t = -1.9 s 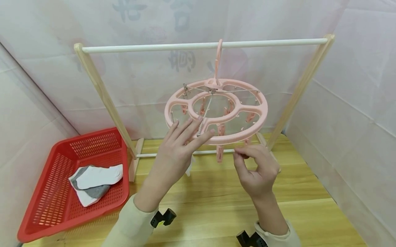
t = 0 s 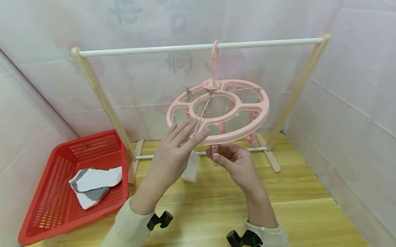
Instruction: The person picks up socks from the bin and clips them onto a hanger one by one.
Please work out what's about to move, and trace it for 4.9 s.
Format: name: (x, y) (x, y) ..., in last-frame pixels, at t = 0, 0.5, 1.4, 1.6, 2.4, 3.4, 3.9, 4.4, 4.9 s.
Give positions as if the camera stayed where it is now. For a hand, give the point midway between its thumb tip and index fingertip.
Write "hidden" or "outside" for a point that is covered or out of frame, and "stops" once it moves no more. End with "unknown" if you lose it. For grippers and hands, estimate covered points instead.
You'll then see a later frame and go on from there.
white sock: (99, 178) (99, 178) (106, 178) (96, 178) (105, 177) (106, 169) (113, 180) (111, 185) (114, 188)
left hand: (205, 137) (181, 147) (125, 175) (128, 187) (117, 182) (102, 156) (107, 160) (120, 183) (122, 200)

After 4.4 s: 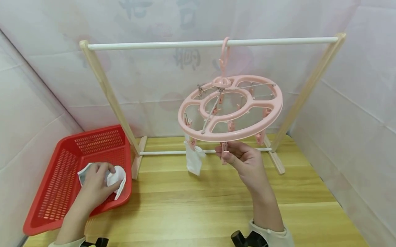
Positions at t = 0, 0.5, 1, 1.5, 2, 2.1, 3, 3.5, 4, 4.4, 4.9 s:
white sock: (116, 180) (119, 183) (121, 182) (162, 178) (189, 170) (193, 173) (203, 167) (204, 168) (208, 173) (210, 172) (212, 171)
left hand: (124, 178) (126, 196) (129, 177) (160, 165) (192, 163) (195, 163) (209, 161) (212, 163) (216, 163) (219, 163) (223, 163)

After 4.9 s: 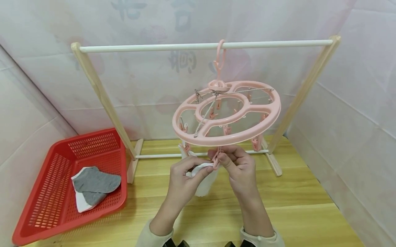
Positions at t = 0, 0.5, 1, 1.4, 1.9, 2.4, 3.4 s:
left hand: (217, 169) (218, 169) (217, 169) (210, 161) (220, 139) (217, 138) unknown

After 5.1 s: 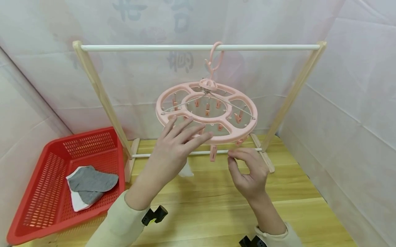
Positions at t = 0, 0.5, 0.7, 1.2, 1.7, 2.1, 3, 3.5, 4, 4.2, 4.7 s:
gray sock: (94, 180) (94, 180) (94, 180) (94, 180) (94, 180) (94, 180) (94, 180) (94, 180) (105, 177) (104, 178) (105, 185)
left hand: (206, 137) (208, 137) (208, 138) (207, 139) (204, 140) (200, 143) (118, 153) (93, 169) (90, 176) (89, 180) (97, 193)
right hand: (234, 154) (218, 149) (221, 148) (219, 150) (215, 154) (216, 155) (219, 154) stops

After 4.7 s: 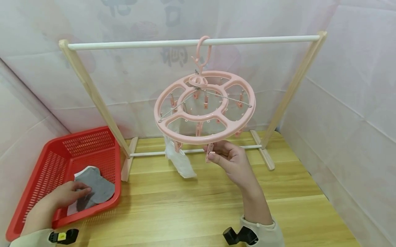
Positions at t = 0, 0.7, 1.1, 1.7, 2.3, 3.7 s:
left hand: (95, 192) (92, 182) (94, 185) (97, 186) (93, 176) (114, 149)

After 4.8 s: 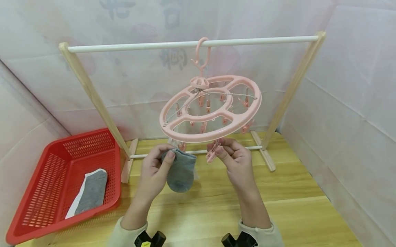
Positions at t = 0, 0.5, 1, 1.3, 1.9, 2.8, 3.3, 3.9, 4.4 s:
gray sock: (181, 170) (192, 170) (195, 169) (197, 172) (199, 171) (207, 166) stops
left hand: (178, 153) (192, 154) (200, 155) (202, 154) (204, 154) (205, 145) (209, 133) (201, 136) unknown
right hand: (223, 147) (225, 145) (223, 146) (222, 147) (222, 147) (220, 147) (216, 149) (250, 134) unknown

